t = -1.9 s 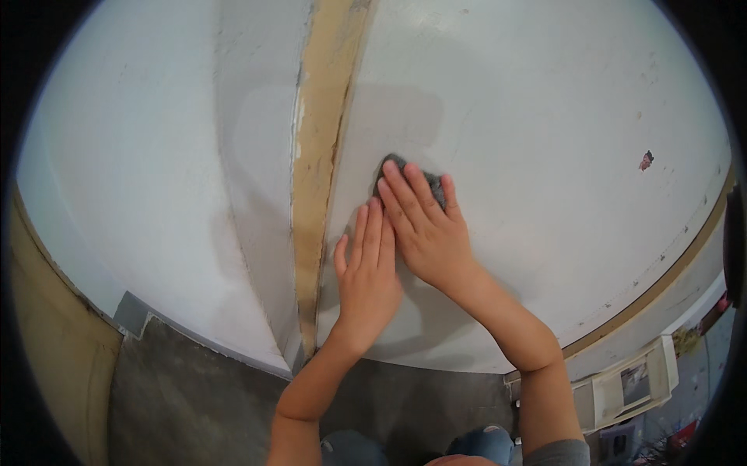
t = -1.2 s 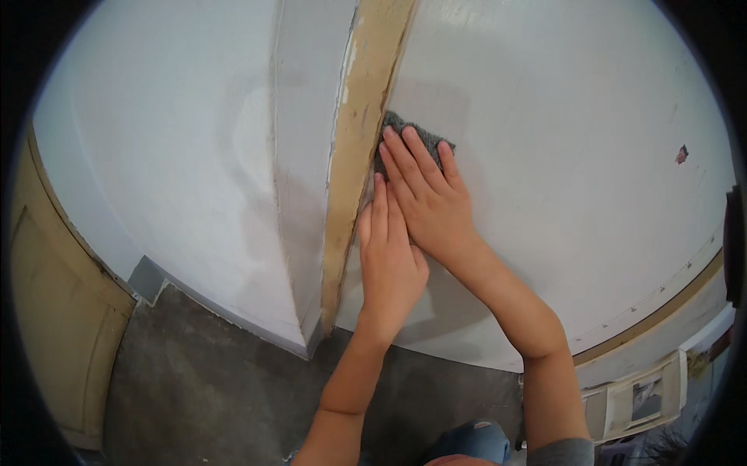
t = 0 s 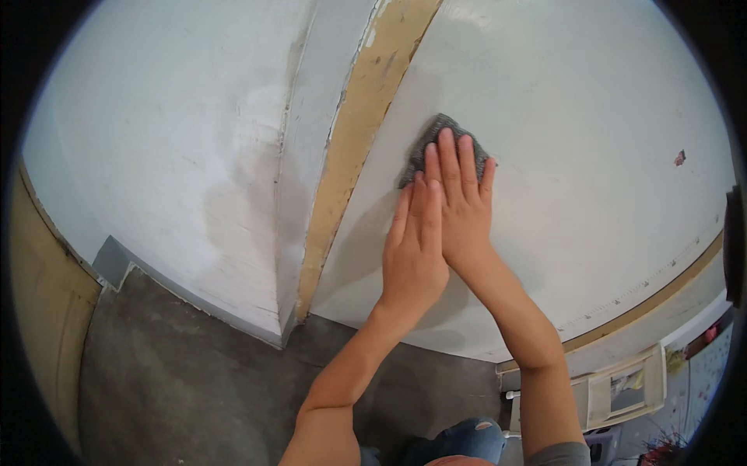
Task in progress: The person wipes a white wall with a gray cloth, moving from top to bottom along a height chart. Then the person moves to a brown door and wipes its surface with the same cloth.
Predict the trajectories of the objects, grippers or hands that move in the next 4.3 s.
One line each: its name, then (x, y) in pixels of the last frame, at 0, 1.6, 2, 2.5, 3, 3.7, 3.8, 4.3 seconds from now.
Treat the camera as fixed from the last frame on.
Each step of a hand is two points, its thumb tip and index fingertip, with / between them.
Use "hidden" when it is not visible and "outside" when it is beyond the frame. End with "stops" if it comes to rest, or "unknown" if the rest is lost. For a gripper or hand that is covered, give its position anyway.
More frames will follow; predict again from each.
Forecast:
gray cloth: (446, 149) (466, 166) (522, 205) (516, 232) (429, 185) (439, 215) (452, 220) (506, 248)
left hand: (432, 228)/(427, 180) (442, 244)/(446, 194) (492, 268)/(512, 226) (478, 280)/(497, 250) (397, 246)/(401, 205) (429, 266)/(423, 232) (441, 271)/(440, 237) (478, 292)/(496, 262)
right hand: (422, 184)/(429, 145) (452, 202)/(448, 166) (503, 229)/(512, 200) (486, 252)/(506, 226) (403, 218)/(409, 181) (424, 245)/(425, 212) (439, 250)/(443, 218) (489, 269)/(502, 244)

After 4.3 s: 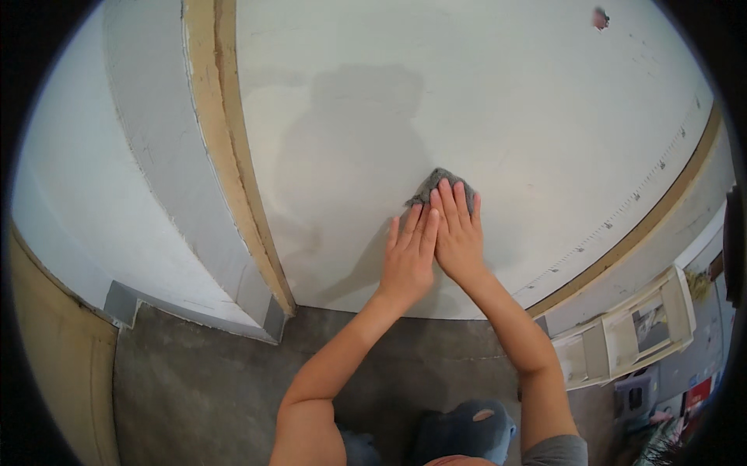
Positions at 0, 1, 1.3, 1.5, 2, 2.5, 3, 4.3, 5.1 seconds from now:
gray cloth: (442, 191) (487, 163) (486, 208) (495, 197) (515, 187) (551, 147) (528, 208) (577, 213) (589, 226)
left hand: (426, 245)/(432, 209) (442, 223)/(460, 188) (444, 249)/(465, 220) (449, 241)/(471, 210) (470, 232)/(491, 203) (504, 196)/(523, 167) (484, 243)/(509, 220) (539, 229)/(559, 216) (556, 240)/(574, 229)
right hand: (432, 218)/(435, 188) (465, 189)/(484, 156) (462, 224)/(483, 199) (471, 214)/(493, 187) (489, 202)/(514, 178) (519, 167)/(542, 136) (500, 222)/(522, 196) (548, 219)/(578, 201) (564, 231)/(594, 217)

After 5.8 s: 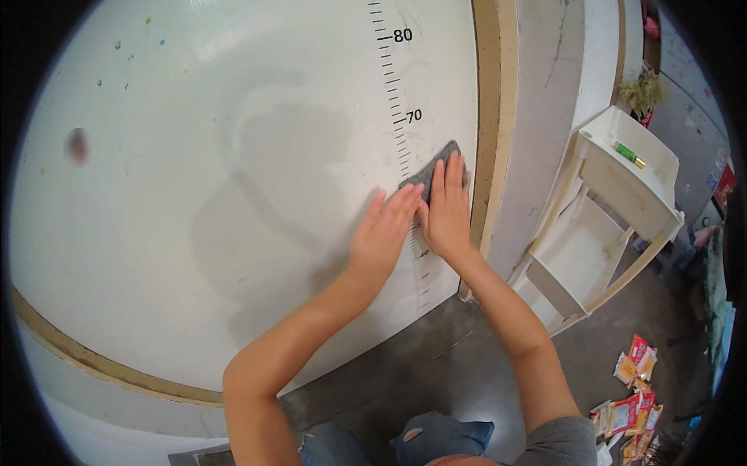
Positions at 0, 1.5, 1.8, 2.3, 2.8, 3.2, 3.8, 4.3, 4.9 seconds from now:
gray cloth: (438, 172) (481, 149) (482, 176) (508, 164) (486, 216) (443, 192) (405, 201) (372, 211) (327, 240)
left hand: (394, 223)/(413, 191) (459, 199)/(471, 171) (453, 233)/(464, 206) (442, 240)/(452, 213) (428, 264)/(436, 237) (407, 255)/(421, 221) (378, 257)/(383, 227) (344, 276)/(347, 247) (319, 316)/(311, 284)
right hand: (419, 197)/(439, 157) (485, 169)/(485, 158) (485, 197)/(480, 185) (507, 192)/(510, 171) (490, 233)/(491, 208) (434, 218)/(441, 190) (388, 234)/(393, 204) (360, 246)/(351, 221) (322, 268)/(317, 237)

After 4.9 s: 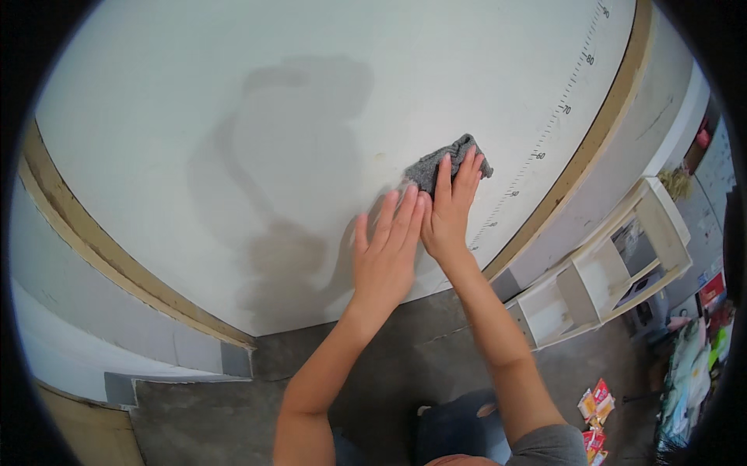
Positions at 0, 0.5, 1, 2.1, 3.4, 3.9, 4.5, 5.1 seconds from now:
gray cloth: (449, 165) (423, 180) (384, 211) (330, 197) (277, 206) (268, 193) (248, 238) (234, 223)
left hand: (400, 241)/(414, 202) (387, 241)/(397, 206) (355, 256)/(362, 226) (310, 249)/(308, 220) (258, 255)/(255, 227) (259, 244)/(247, 213) (238, 275)/(230, 250) (237, 271)/(222, 249)
right hand: (420, 194)/(440, 158) (399, 210)/(411, 178) (367, 241)/(369, 215) (314, 237)/(308, 207) (269, 250)/(257, 217) (265, 237)/(262, 198) (253, 274)/(234, 248) (233, 260)/(213, 238)

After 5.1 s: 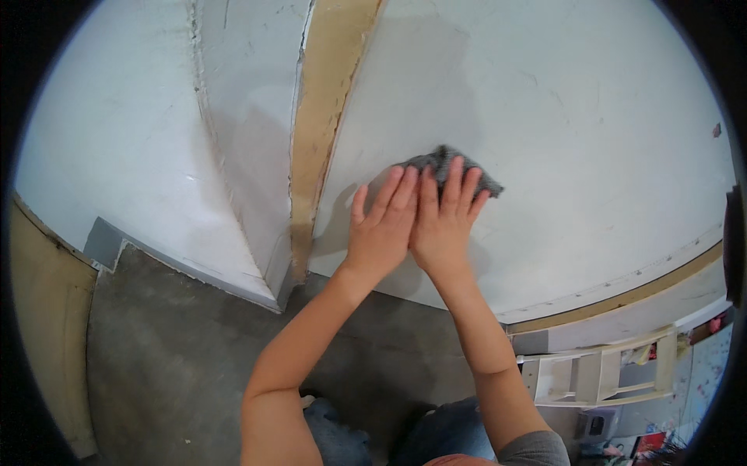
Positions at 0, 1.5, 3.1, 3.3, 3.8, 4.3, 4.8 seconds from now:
gray cloth: (449, 170) (440, 204) (537, 256) (555, 260) (616, 247) hidden hidden
left hand: (404, 212)/(412, 182) (429, 248)/(423, 217) (494, 277)/(518, 259) (509, 282)/(535, 268) (611, 251)/(624, 214) unknown
right hand: (415, 200)/(422, 167) (433, 236)/(421, 213) (511, 265)/(522, 252) (538, 268)/(555, 255) (612, 263)/(607, 237) unknown

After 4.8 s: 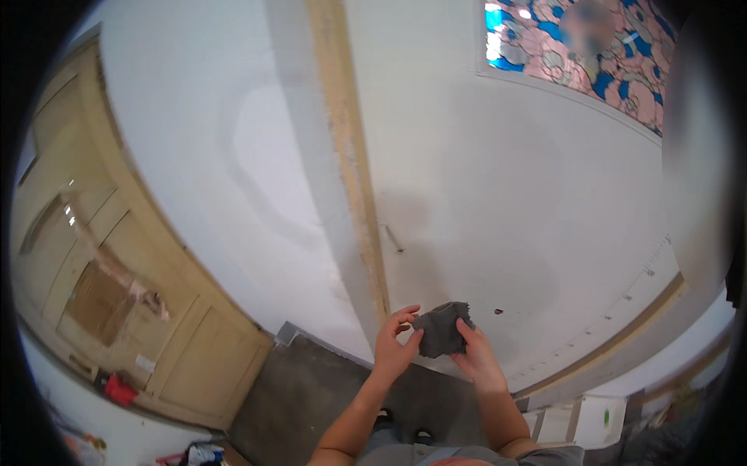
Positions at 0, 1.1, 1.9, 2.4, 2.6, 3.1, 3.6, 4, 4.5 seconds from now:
gray cloth: (442, 330) (196, 395) (141, 385) (115, 400) (109, 400) (97, 398) (100, 414) (101, 423) (93, 412)
left hand: (418, 329)/(414, 319) (185, 395)/(178, 390) (134, 390)/(135, 389) (111, 404)/(112, 402) (106, 403)/(107, 401) (96, 402)/(95, 398) (101, 418)/(97, 410) (105, 430)/(99, 422) (102, 420)/(90, 408)
right hand: (459, 319)/(445, 314) (200, 390)/(196, 381) (137, 377)/(138, 379) (102, 380)/(97, 370) (93, 372)/(89, 356) (98, 384)/(95, 372) (113, 408)/(106, 393) (115, 408)/(112, 399) (130, 421)/(121, 399)

